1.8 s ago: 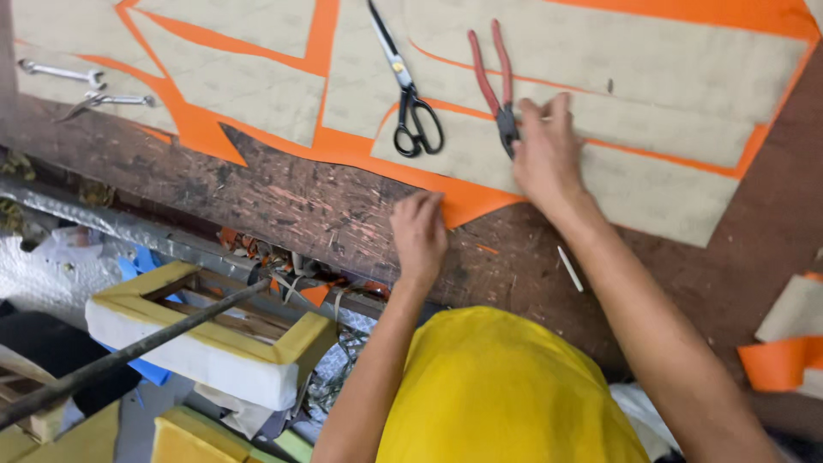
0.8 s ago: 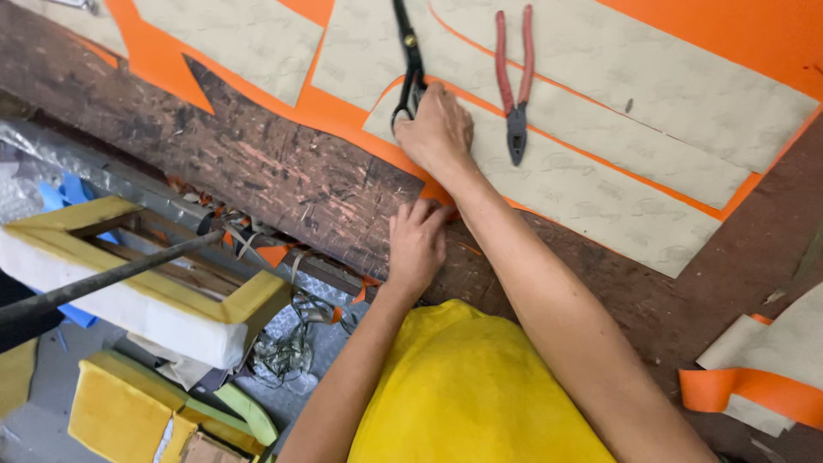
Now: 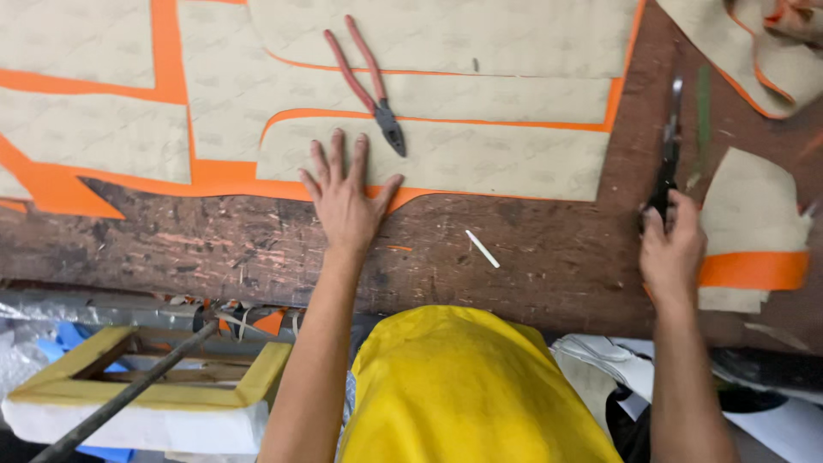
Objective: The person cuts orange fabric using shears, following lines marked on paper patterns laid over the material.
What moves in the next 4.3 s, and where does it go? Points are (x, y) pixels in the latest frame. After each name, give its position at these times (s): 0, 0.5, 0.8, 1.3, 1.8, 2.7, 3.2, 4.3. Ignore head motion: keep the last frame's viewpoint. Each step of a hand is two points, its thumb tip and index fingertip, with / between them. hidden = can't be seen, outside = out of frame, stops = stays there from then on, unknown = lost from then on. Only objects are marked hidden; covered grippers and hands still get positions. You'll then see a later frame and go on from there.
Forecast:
black tailor's shears: (669, 161) (676, 131) (674, 140) stops
beige pattern strip with rounded corner: (437, 157) (437, 157) (445, 155) (446, 156) (442, 160) (437, 158) (379, 148) (379, 148)
left hand: (400, 178)/(360, 135) (399, 180)/(360, 137) (400, 182)/(361, 137) (401, 182)/(363, 139) (410, 183)/(372, 136) (410, 184)/(372, 138) (411, 190)/(364, 146) (359, 165)/(313, 136)
right hand: (647, 210)/(660, 193) (640, 195)/(666, 163) (574, 184)/(586, 148) (576, 186)/(591, 147) (565, 191)/(584, 143) (574, 187)/(591, 146) (424, 140)/(439, 106) (513, 143)/(512, 114)

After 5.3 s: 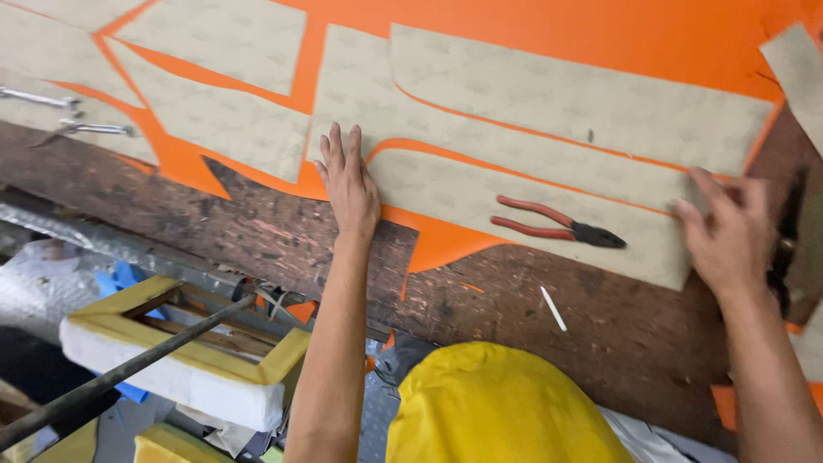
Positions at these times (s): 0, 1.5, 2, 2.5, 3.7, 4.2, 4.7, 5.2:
black tailor's shears: (784, 242) (781, 250) (803, 254) (814, 239) (815, 312) outside (672, 253) (646, 247)
beige pattern strip with rounded corner: (527, 216) (527, 216) (527, 216) (527, 216) (524, 173) (529, 167) stops
L-shaped beige pattern piece: (444, 129) (532, 125) stops
pointed orange fabric offcut with beige backing: (437, 242) (437, 242) (437, 242) (437, 242) (437, 242) (437, 242) (437, 242) (476, 228)
right hand: (681, 209)/(696, 184) (733, 297)/(779, 283) (751, 306)/(784, 303) (803, 295)/(807, 289) outside outside (733, 285)/(703, 279) (709, 271)/(681, 265)

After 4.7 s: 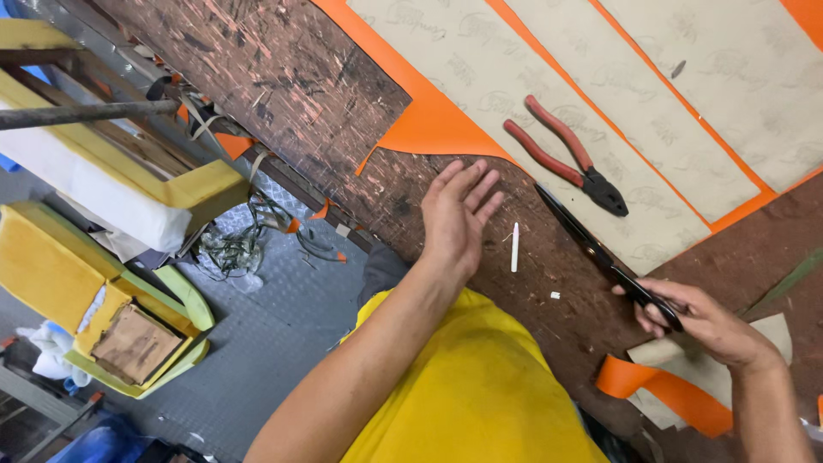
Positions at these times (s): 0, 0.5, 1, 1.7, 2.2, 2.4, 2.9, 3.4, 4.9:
black tailor's shears: (607, 260) (587, 244) (586, 240) (563, 208) (542, 189) (537, 187) (511, 163) (469, 125) (424, 98)
left hand: (469, 169)/(462, 159) (484, 164)/(487, 169) (480, 163)/(484, 168) (482, 163)/(485, 170) (480, 161)/(482, 168) (477, 160)/(480, 167) (477, 161)/(480, 166) (473, 162)/(477, 168) (464, 165)/(468, 169)
right hand: (646, 310)/(621, 295) (634, 289)/(610, 274) (633, 288)/(609, 269) (615, 258)/(586, 242) (590, 239)/(567, 221) (591, 231)/(566, 213) (562, 206)/(540, 191) (517, 171)/(495, 154) (463, 135)/(454, 127)

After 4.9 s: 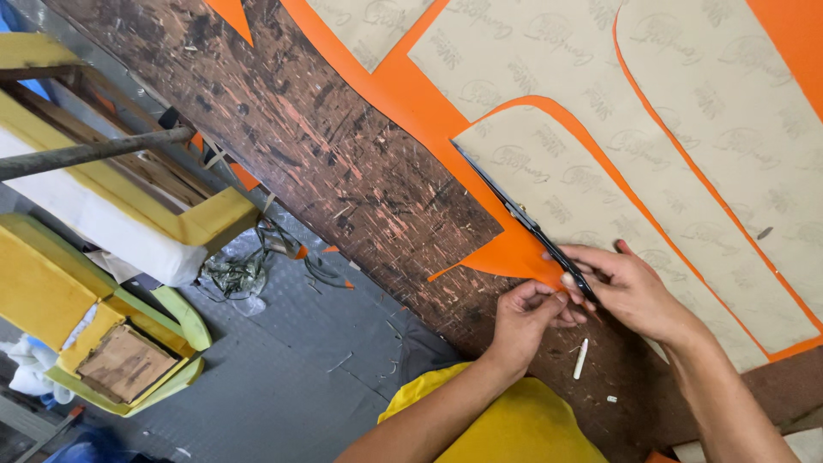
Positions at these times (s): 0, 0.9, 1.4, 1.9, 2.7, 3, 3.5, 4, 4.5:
black tailor's shears: (526, 221) (734, 451) outside (791, 459) (779, 439) (783, 438) (784, 439) (795, 437) (794, 425)
pointed orange fabric offcut with beige backing: (509, 252) (387, 216) stops
left hand: (563, 295)/(566, 299) (606, 351)/(624, 338) (698, 390)/(738, 370) (696, 407)/(747, 391) (694, 401)/(741, 383) (695, 402)/(741, 384) (697, 403)/(746, 385) (700, 404)/(748, 386) (707, 406)/(744, 385)
right hand: (571, 274)/(555, 255) outside outside outside outside outside outside outside outside/(811, 454)

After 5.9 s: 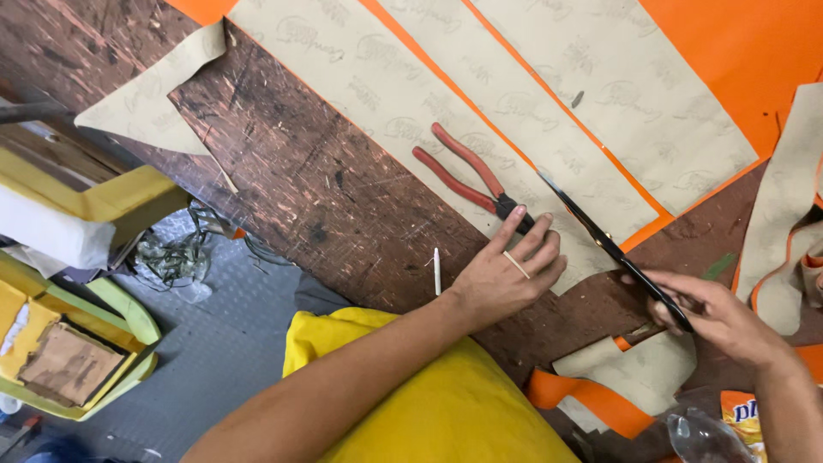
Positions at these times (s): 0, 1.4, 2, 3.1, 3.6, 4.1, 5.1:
black tailor's shears: (610, 247) (582, 199) (579, 184) (545, 142) (523, 119) (507, 98) (480, 51)
left hand: (535, 281)/(556, 255) (544, 272)/(559, 246) (390, 122)/(370, 47) (393, 117)/(349, 34) (392, 120)/(338, 16) (392, 118)/(330, 7) (387, 108)/(323, 0)
right hand: (663, 310)/(641, 279) (635, 260)/(605, 231) (628, 242)/(598, 214) (589, 190)/(566, 171) (565, 165)/(542, 152) (548, 142)/(528, 132) (524, 92)/(506, 84)

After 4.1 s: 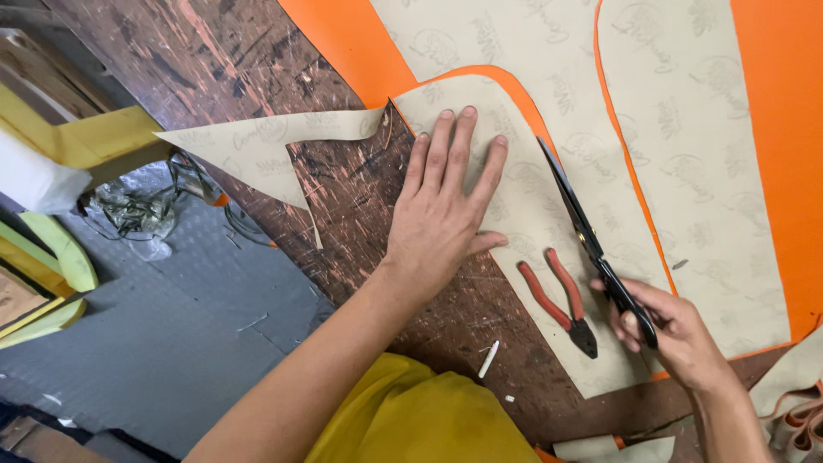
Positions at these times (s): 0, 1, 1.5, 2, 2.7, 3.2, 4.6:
black tailor's shears: (593, 248) (589, 200) (602, 187) (628, 170) (663, 97) (684, 76) (590, 88)
left hand: (503, 245)/(500, 135) (505, 238)/(497, 127) (500, 231)/(492, 123) (492, 227)/(484, 119) (495, 222)/(492, 114) (504, 225)/(497, 121) (508, 227)/(502, 134)
right hand: (622, 312)/(598, 284) (622, 267)/(599, 240) (650, 248)/(621, 228) (692, 230)/(662, 208) (704, 165)/(656, 150) (709, 145)/(655, 131) (669, 106)/(613, 91)

